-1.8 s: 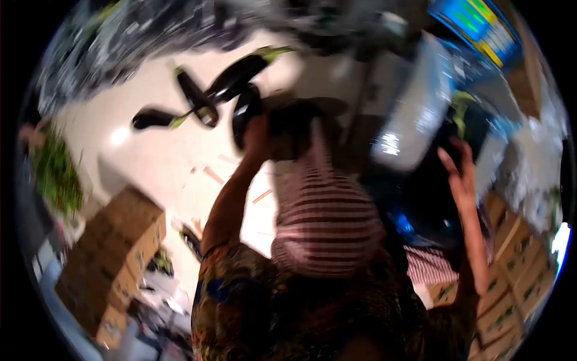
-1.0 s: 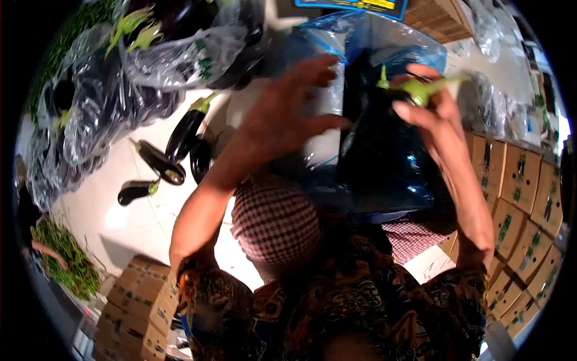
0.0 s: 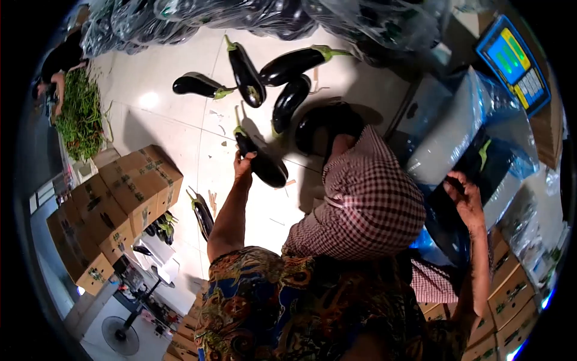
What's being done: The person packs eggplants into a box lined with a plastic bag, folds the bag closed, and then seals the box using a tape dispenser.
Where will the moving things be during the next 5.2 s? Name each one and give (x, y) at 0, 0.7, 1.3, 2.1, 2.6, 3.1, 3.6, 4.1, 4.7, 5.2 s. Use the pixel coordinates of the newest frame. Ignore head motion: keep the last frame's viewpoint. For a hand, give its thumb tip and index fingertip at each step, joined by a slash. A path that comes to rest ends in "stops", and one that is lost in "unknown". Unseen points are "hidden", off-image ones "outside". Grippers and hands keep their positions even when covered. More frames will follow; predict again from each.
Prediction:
glossy dark eggplant: (197, 86) (194, 85) (171, 62) hidden (556, 210) (561, 147) hidden hidden outside hidden
left hand: (253, 152)/(247, 148) (217, 86)/(211, 94) (212, 147)/(231, 99) (501, 258)/(530, 198) (526, 235)/(527, 196) (533, 168)/(535, 125) unknown
right hand: (450, 187)/(448, 177) (459, 197)/(456, 192) (468, 173)/(464, 171) unknown

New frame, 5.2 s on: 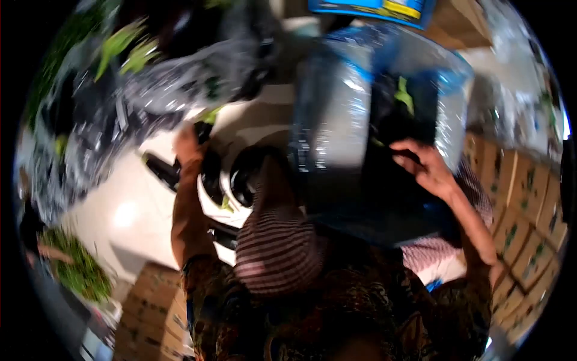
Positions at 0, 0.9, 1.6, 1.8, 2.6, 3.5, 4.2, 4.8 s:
large dark eggplant: (196, 138) (196, 156) (196, 159) (196, 159) (196, 159) (197, 161) (184, 189) (346, 139)
short curved eggplant: (212, 177) hidden (220, 182) (221, 182) (222, 181) (222, 186) (222, 186) hidden
left hand: (209, 142)/(193, 124) (217, 159)/(205, 148) (237, 171)/(231, 162) (240, 174)/(233, 165) (227, 178)/(222, 172) (204, 155)/(183, 140) (169, 178)/(157, 169) (330, 6)/(316, 29)
right hand: (406, 159)/(397, 147) (401, 175)/(399, 157) (400, 177)/(397, 158) (405, 173)/(401, 153) (408, 172)/(402, 154) (395, 181)/(389, 166) (395, 189)/(389, 170) (405, 219)/(408, 143)

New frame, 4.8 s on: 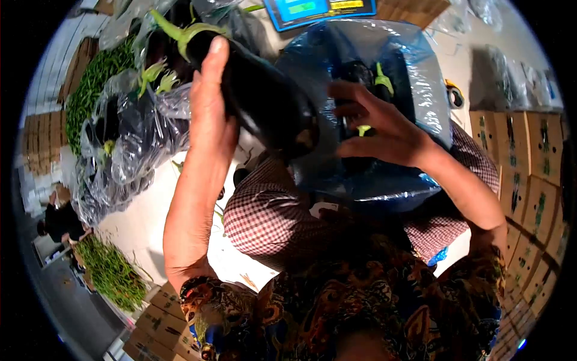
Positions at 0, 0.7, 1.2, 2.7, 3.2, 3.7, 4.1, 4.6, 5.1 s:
large dark eggplant: (257, 95) (374, 108) (361, 114) (369, 126) (369, 126) (369, 126) hidden hidden hidden
blue plastic liner bag: (365, 113) (365, 113) (365, 113) (380, 122) (376, 123) (392, 121) (396, 154) (410, 169) (397, 161)
left hand: (218, 41)/(235, 48) (388, 107)/(357, 62) (370, 107)/(363, 70) (322, 107)/(318, 100) (314, 50)/(314, 44) (331, 30)/(329, 26) (330, 86)/(317, 58) (368, 172)/(350, 177) (343, 204)/(353, 195)
right hand: (339, 152)/(330, 94) (377, 141)/(371, 134) (357, 140)/(368, 141) (450, 136)/(451, 137) (426, 52)/(425, 54) (448, 52)/(445, 54) (456, 120)/(468, 95) (433, 149)/(423, 133) (445, 220)/(444, 214)

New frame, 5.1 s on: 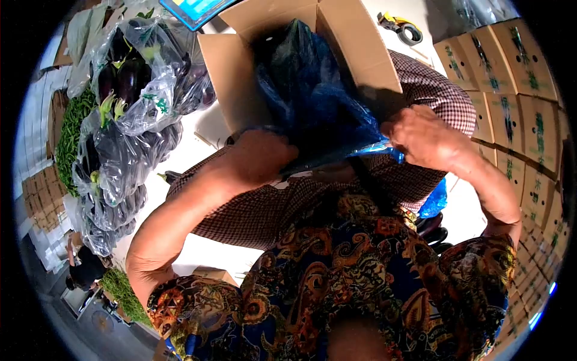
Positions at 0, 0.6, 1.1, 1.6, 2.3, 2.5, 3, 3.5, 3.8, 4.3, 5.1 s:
blue plastic liner bag: (320, 104) (303, 78) (312, 75) (312, 80) (312, 87) (303, 77) (308, 70) stops
left hand: (277, 164)/(289, 153) (264, 67)/(253, 40) (302, 52)/(305, 50) (301, 75)/(311, 69) outside (265, 9)/(265, 0) (297, 86)/(285, 37) (291, 108)/(285, 48) (308, 102)/(289, 31) (308, 81)/(280, 8) (291, 114)/(288, 54)
right hand: (411, 157)/(408, 149) (331, 86)/(333, 49) (318, 71)/(317, 70) (317, 56)/(318, 50) (304, 63)/(303, 54) (308, 72)/(309, 55) (323, 108)/(329, 99) (339, 54)/(348, 29) (375, 32)/(380, 17) (343, 185)/(343, 157) (321, 130)/(313, 114)

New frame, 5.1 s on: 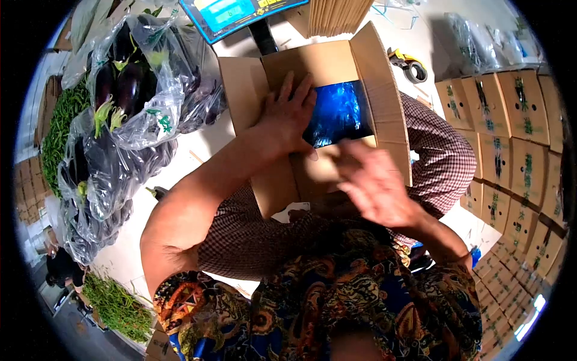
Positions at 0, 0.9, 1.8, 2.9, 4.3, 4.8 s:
cardboard box: (320, 122) (321, 119) (296, 97) (305, 115) (311, 110) (314, 114)
yellow tape dispenser: (408, 67) (408, 67) (408, 67) (412, 65) (408, 62) (301, 79)
left hand: (309, 155)/(313, 91) (323, 74)/(293, 40) (299, 39)/(289, 17) (293, 41)/(291, 37) (308, 39)/(301, 39) (309, 52)/(304, 35)
right hand: (350, 183)/(344, 167) (344, 129)/(348, 99) (327, 117)/(337, 86) (409, 87)/(418, 72) (420, 70)/(407, 57) (318, 105)/(313, 64)

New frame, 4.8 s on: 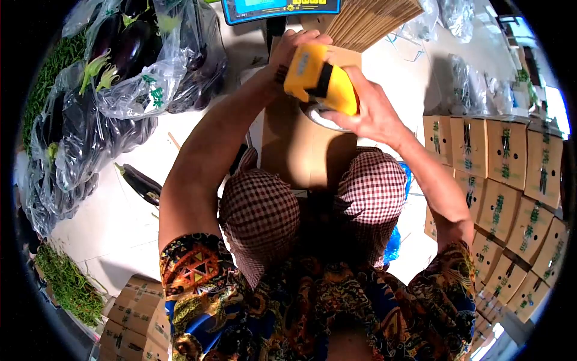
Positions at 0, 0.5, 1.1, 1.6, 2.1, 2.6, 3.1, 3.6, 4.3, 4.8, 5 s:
cardboard box: (309, 122) (311, 114) (311, 114) (311, 114) (311, 114) (311, 114) (309, 115) (309, 117) (303, 123) (317, 113) (304, 104)
yellow tape dispenser: (322, 86) (312, 85) (294, 92) (309, 97) (306, 97) (311, 98) (309, 101) (368, 111) (371, 123) (360, 97) (308, 76)
left hand: (325, 61)/(325, 44) (263, 60)/(278, 68) (261, 83)/(266, 84) (210, 92)/(214, 100) (260, 96)/(259, 93) (272, 60)/(267, 47) (315, 64)/(319, 38) (317, 63)/(320, 39) (272, 103)/(268, 84) (269, 83)/(274, 85) (256, 60)/(268, 63)
right hand: (330, 116)/(336, 75) (321, 116)/(328, 72) (315, 112)/(318, 81) (334, 116)/(332, 87) (335, 119)/(333, 86) (339, 119)/(338, 90) (343, 114)/(334, 82) (390, 127)/(386, 103) (373, 132)/(379, 117) (389, 122)/(384, 98) (336, 91)/(337, 67)

